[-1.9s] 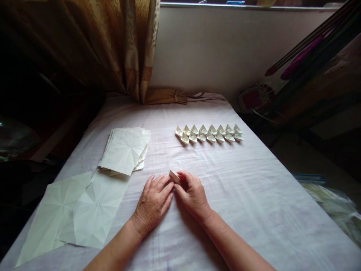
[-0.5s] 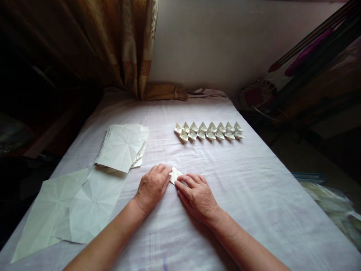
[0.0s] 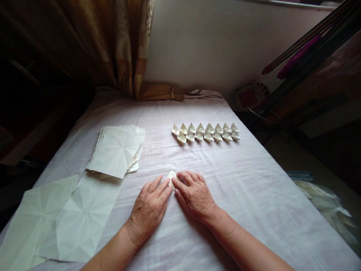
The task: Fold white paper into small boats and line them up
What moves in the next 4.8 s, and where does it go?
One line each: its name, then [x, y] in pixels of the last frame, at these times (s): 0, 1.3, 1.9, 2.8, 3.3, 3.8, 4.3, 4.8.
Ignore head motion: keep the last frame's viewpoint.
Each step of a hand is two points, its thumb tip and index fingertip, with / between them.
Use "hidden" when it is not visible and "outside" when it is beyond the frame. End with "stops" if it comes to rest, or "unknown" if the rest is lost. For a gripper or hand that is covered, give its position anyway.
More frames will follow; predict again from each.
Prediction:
left hand: [163, 197]/[174, 186] [162, 200]/[173, 187] [169, 189]/[173, 181] [169, 182]/[168, 183] [167, 182]/[168, 183] [167, 177]/[165, 181] [166, 179]/[164, 180] [166, 178]/[168, 177]
right hand: [176, 189]/[171, 180] [182, 189]/[179, 175] [181, 190]/[175, 181] [180, 180]/[178, 180] [181, 178]/[179, 180] [180, 174]/[181, 178] stops

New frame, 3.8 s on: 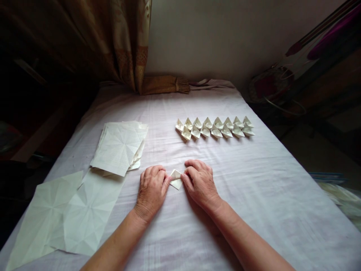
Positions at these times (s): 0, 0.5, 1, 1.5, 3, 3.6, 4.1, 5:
left hand: [169, 177]/[167, 181] [168, 178]/[167, 180] [168, 177]/[171, 176] [170, 177]/[174, 172] [174, 174]/[176, 172] [173, 173]/[173, 175] [172, 179]/[174, 171] [173, 184]/[172, 186]
right hand: [183, 174]/[184, 178] [183, 174]/[184, 178] [183, 173]/[184, 177] [178, 175]/[181, 175] [190, 176]/[186, 176] [185, 178]/[187, 166] [185, 176]/[181, 178] [185, 182]/[186, 185]

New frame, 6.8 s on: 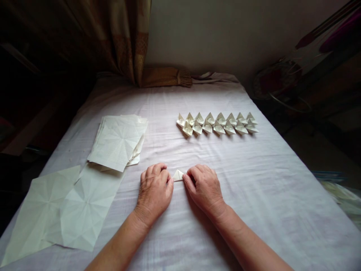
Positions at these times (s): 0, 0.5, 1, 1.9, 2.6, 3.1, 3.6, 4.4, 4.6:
small folded white paper: [178, 176] [177, 177] [182, 176] [182, 176] [179, 177] [177, 175] [178, 176] [183, 172] [174, 164]
left hand: [169, 179]/[170, 183] [167, 178]/[170, 178] [178, 191]/[182, 176] [177, 195]/[183, 178] [169, 200]/[177, 182] [171, 199]/[178, 182] [170, 198]/[175, 184] [178, 176]/[176, 177] [168, 166]/[170, 169]
right hand: [186, 174]/[189, 181] [185, 174]/[188, 179] [190, 174]/[190, 176] [188, 176]/[190, 179] [188, 175]/[188, 178] [180, 175]/[183, 178] [185, 176]/[185, 177] [186, 176]/[183, 170] [179, 168]/[178, 169]

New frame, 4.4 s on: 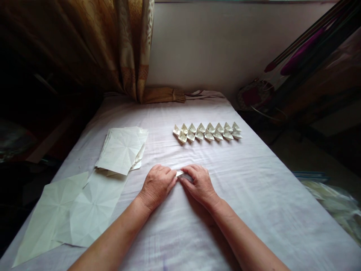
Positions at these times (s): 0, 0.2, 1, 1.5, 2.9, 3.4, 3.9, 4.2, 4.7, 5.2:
small folded white paper: [180, 174] [172, 167] [162, 157] [163, 160] [166, 168] [165, 159] [166, 159] [166, 159] [165, 160] [164, 163]
left hand: [175, 177]/[173, 178] [167, 169]/[168, 171] [161, 158]/[158, 154] [165, 163]/[165, 169] [166, 164]/[160, 175] [165, 163]/[160, 171] [165, 163]/[158, 174] [167, 164]/[162, 174] [166, 164]/[155, 177] [164, 161]/[161, 173]
right hand: [182, 177]/[180, 172] [176, 170]/[175, 171] [167, 157]/[168, 156] [164, 159]/[165, 163] [169, 158]/[174, 168] [166, 158]/[169, 165] [166, 157]/[170, 167] [168, 156]/[170, 167] [166, 157]/[170, 169] [166, 157]/[169, 172]

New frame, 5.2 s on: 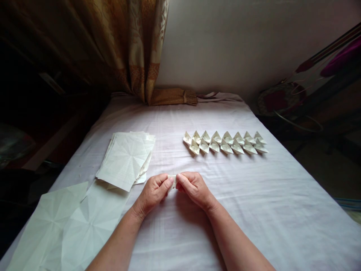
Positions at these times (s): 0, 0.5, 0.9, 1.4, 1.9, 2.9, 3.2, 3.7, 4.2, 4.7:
small folded white paper: [173, 181] [170, 186] [173, 183] [175, 179] [174, 175] [171, 171] [171, 173] [170, 172] [169, 173] [171, 176]
left hand: [174, 179]/[169, 192] [171, 176]/[169, 192] [173, 175]/[172, 175] [175, 178]/[173, 177] [177, 183]/[173, 177] [172, 174]/[173, 169] [170, 177]/[173, 172] [170, 174]/[172, 171] [174, 174]/[171, 172] [177, 180]/[174, 170]
right hand: [177, 174]/[179, 192] [174, 177]/[179, 190] [176, 173]/[182, 185] [173, 179]/[176, 178] [173, 178]/[176, 177] [177, 175]/[172, 169] [180, 176]/[170, 169] [179, 177]/[170, 171] [182, 177]/[171, 172] [177, 175]/[174, 176]

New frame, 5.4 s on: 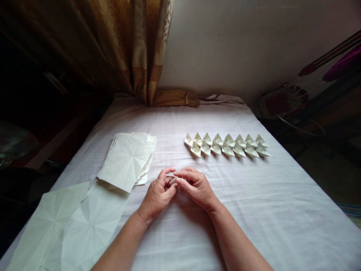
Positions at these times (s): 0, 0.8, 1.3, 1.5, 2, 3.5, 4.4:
small folded white paper: [173, 178] [175, 178] [178, 180] [179, 179] [181, 173] [178, 175] [174, 175]
left hand: [178, 184]/[176, 172] [183, 184]/[179, 186] [183, 185]/[180, 186] [183, 183]/[179, 185] [181, 182]/[176, 178] [176, 176]/[167, 178] [178, 177]/[174, 181]
right hand: [177, 178]/[173, 178] [179, 176]/[179, 181] [180, 172]/[181, 180] [181, 172]/[183, 180] [185, 168]/[185, 175] [179, 173]/[178, 177] [176, 178]/[175, 185]

